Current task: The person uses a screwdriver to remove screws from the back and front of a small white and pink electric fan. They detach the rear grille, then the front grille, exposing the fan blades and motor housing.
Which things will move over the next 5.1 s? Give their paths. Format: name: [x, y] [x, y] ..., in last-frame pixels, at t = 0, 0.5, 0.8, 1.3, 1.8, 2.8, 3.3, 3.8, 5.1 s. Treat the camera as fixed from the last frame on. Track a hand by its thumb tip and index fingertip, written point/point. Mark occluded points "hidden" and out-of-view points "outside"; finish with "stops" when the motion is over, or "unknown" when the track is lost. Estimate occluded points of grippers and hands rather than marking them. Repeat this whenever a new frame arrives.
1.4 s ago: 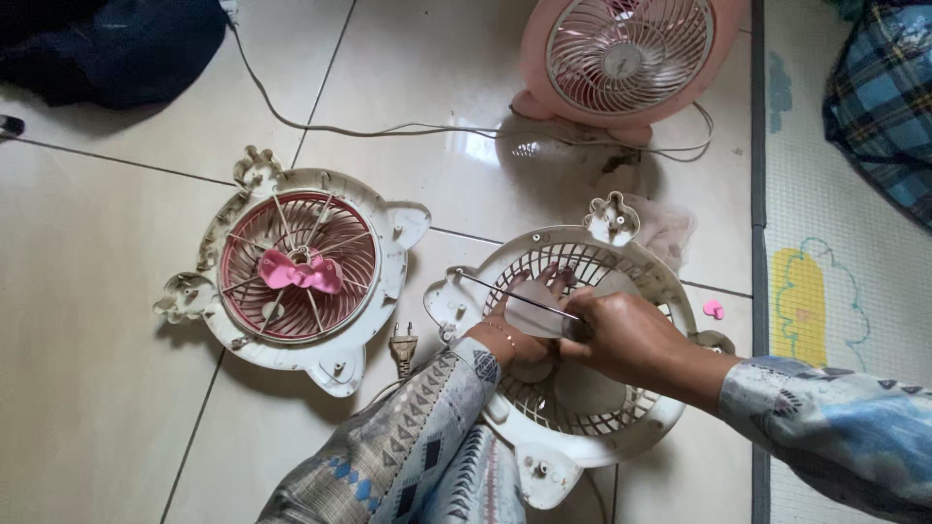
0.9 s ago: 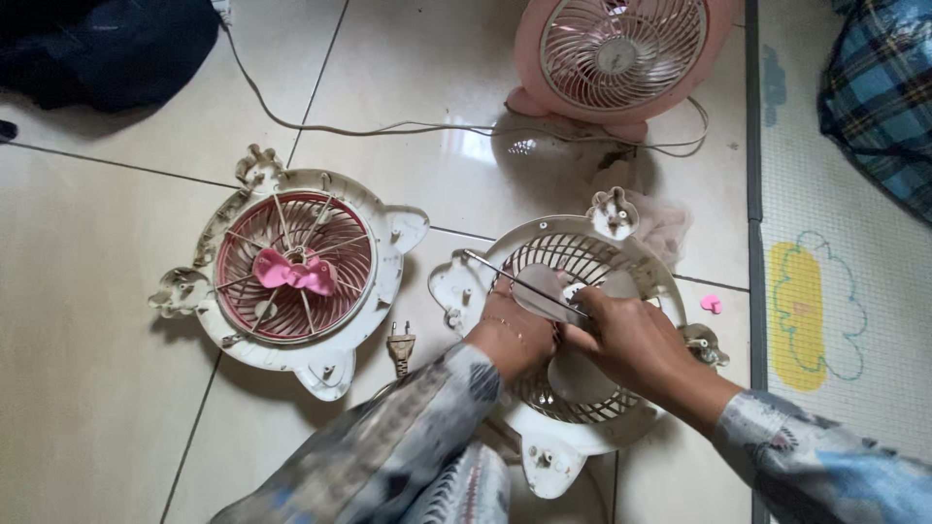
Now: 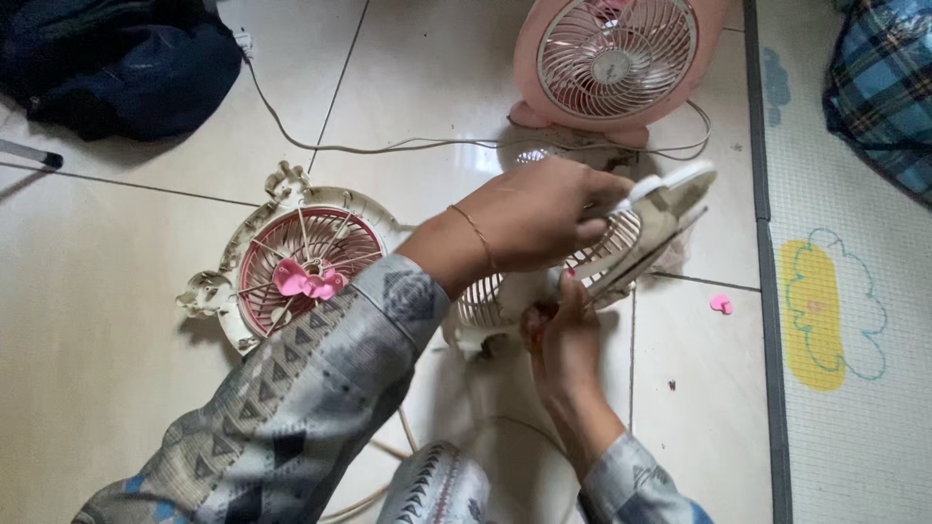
white fan body with rear grille and blades: [561, 269] [563, 278] [547, 282] [545, 276] [551, 287] [549, 290] [554, 285] [578, 289] [599, 301]
yellow-handled screwdriver: [587, 297] [619, 332] [638, 352] [577, 317] [567, 325] [604, 394] stops
left hand: [600, 228]/[628, 200] [595, 282]/[609, 239] [512, 358]/[517, 312] [529, 326]/[528, 290] [528, 337]/[522, 298] [537, 300]/[557, 282] [554, 321]/[563, 300] [576, 311]/[589, 288] [584, 314]/[621, 283]
right hand: [568, 275]/[544, 294] [591, 348]/[586, 343] [599, 343]/[584, 343] [560, 321]/[589, 284] [558, 343]/[589, 301] [573, 323]/[532, 302] [565, 299]/[533, 274] [587, 302]/[553, 274] [602, 320]/[571, 298]

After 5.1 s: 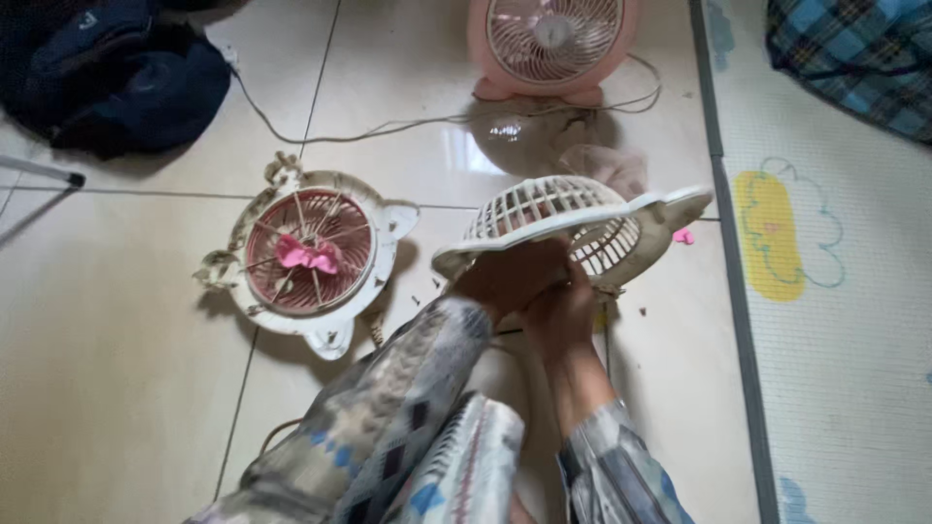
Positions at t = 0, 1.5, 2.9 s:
white fan body with rear grille and blades: [561, 240] [547, 268] [547, 259]
left hand: [543, 250]/[574, 219] [525, 314]/[508, 303] [509, 302]/[485, 257]
right hand: [569, 261]/[540, 245] [569, 284]/[570, 279] [577, 301]/[570, 301]

